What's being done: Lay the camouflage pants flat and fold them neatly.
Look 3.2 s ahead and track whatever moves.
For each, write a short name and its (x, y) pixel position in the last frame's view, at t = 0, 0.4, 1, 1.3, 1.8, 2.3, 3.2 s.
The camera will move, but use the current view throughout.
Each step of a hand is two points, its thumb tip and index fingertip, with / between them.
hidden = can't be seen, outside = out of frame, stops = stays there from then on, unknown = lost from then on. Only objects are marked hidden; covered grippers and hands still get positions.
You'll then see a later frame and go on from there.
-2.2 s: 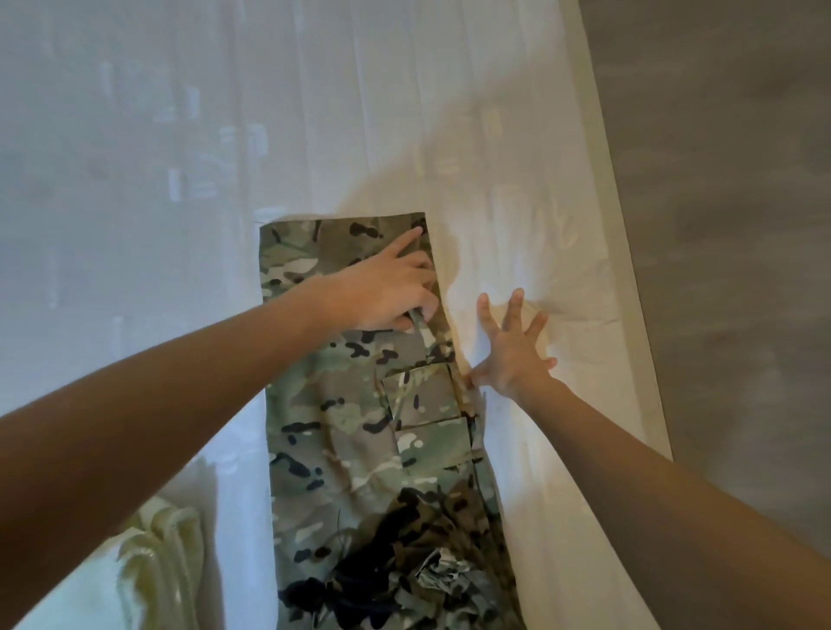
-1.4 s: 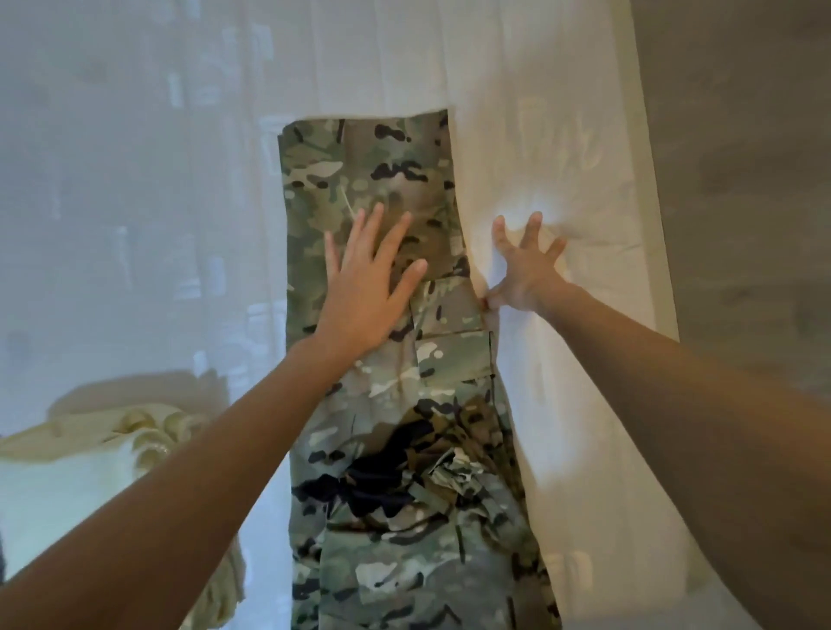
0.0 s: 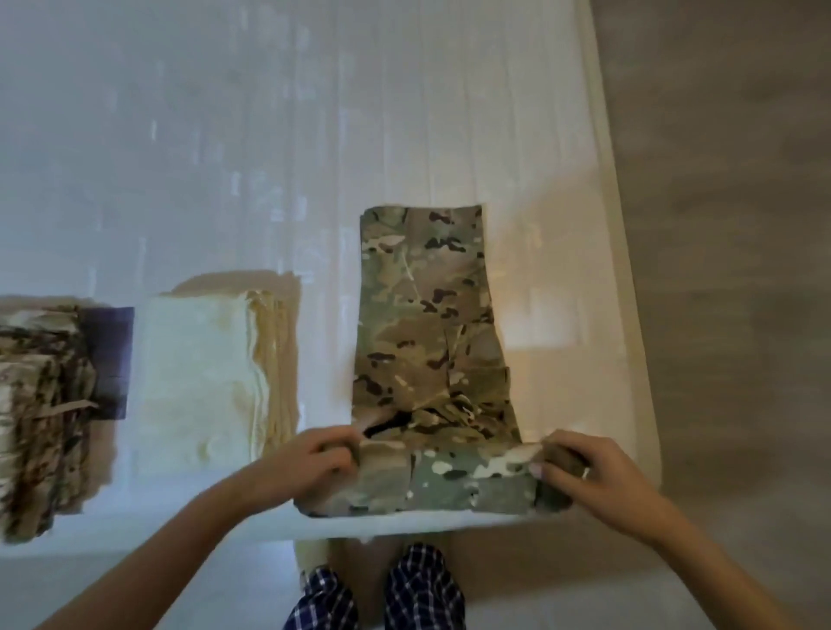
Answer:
green camouflage pants: (432, 383) (419, 363) (427, 357) (425, 354) (427, 366) (444, 330) (471, 364)
left hand: (355, 457)/(372, 461) (288, 351)/(342, 358) (388, 412)/(368, 399) (404, 469)/(395, 394) (385, 453)/(402, 406) (368, 312)/(356, 295) (248, 419)/(216, 392)
right hand: (528, 469)/(530, 471) (483, 417)/(478, 398) (483, 393)/(504, 368) (475, 450)/(476, 393) (509, 452)/(492, 415) (509, 308)/(524, 300) (481, 385)/(484, 381)

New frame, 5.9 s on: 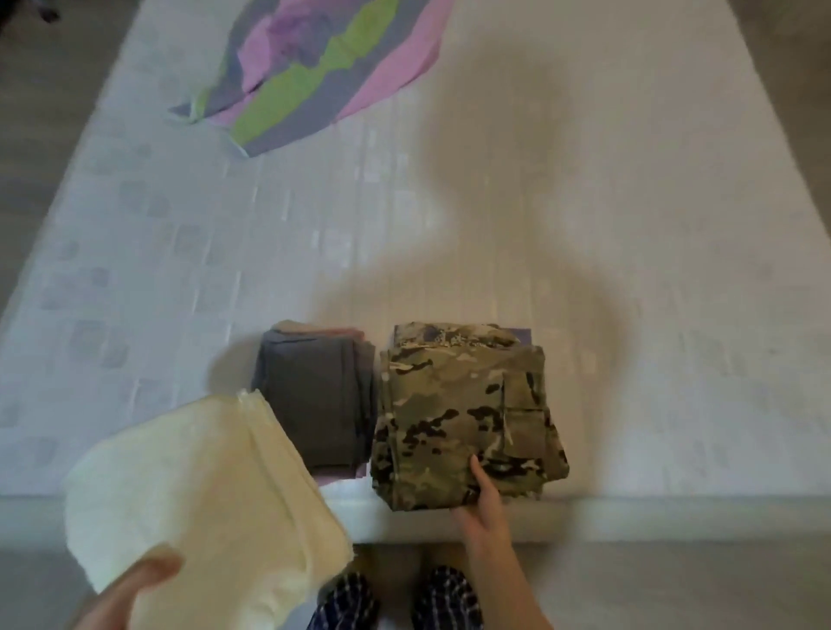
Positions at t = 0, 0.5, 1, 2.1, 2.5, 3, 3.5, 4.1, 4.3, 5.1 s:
folded cream towel: hidden hidden (207, 499) (289, 462) (360, 444) (406, 462) (400, 467) (311, 403) (315, 404) (307, 327)
folded dark gray cloth: (312, 396) (312, 396) (312, 396) (312, 396) (312, 396) (312, 402) (281, 408) (90, 496) (109, 495) (309, 401)

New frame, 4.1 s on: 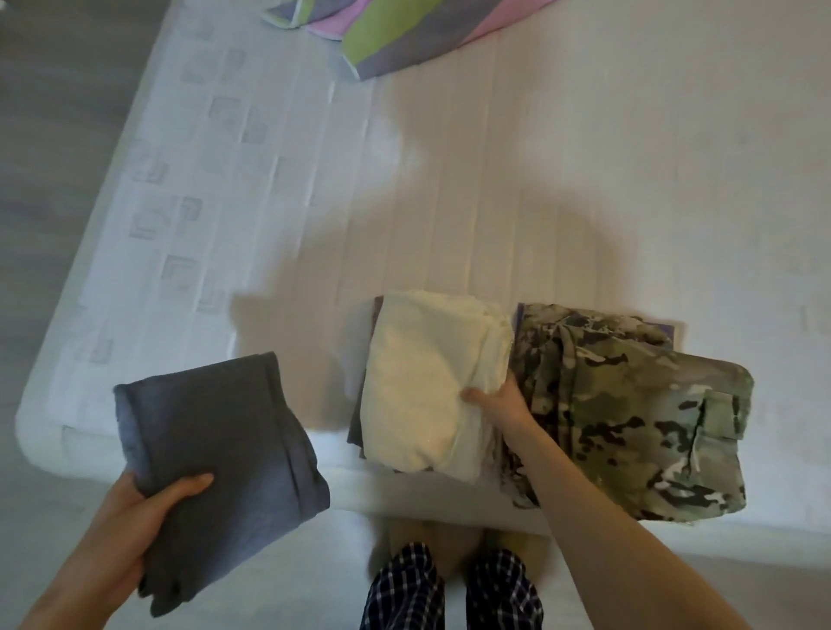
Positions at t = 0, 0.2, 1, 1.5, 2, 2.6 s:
folded cream towel: (435, 383) (434, 384) (451, 299) stops
folded dark gray cloth: (221, 468) (245, 471) (445, 386) (435, 386) (441, 380) (440, 377)
left hand: (204, 477)/(194, 465) (230, 474)/(220, 451) (416, 371)/(393, 348) (403, 365)/(386, 348) (403, 365)/(384, 327) (432, 365)/(429, 323)
right hand: (458, 386)/(488, 353) (470, 382)/(484, 357) (474, 392)/(491, 375) (462, 478)/(476, 452) (486, 418)/(501, 383) (457, 383)/(469, 344)

